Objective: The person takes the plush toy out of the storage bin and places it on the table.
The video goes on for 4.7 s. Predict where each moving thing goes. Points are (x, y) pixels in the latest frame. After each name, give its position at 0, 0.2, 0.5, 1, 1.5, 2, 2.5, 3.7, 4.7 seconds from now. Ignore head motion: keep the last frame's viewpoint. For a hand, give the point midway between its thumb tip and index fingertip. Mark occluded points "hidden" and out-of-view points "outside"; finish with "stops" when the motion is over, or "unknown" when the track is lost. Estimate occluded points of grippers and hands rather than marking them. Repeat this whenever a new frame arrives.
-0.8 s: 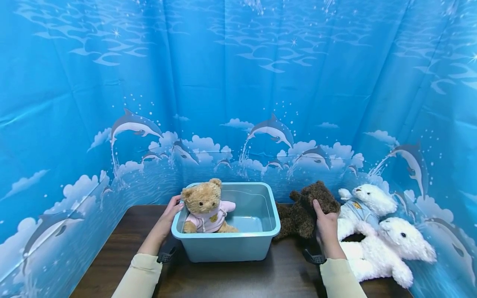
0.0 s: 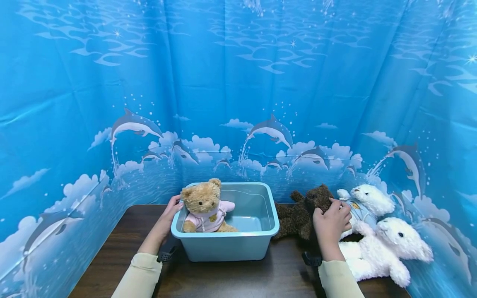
right hand: (321, 203) (319, 205) (322, 207) (323, 205) (320, 204) (322, 194) (304, 166) (200, 173) (199, 199)

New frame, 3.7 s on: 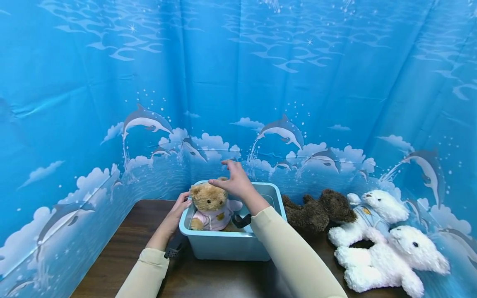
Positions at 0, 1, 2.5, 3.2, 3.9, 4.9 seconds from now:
tan teddy bear in pink shirt: (212, 209) (212, 209) (222, 190) (255, 171) (316, 187) (342, 224)
right hand: (209, 171) (207, 197) (216, 172) (262, 150) (331, 167) (371, 210)

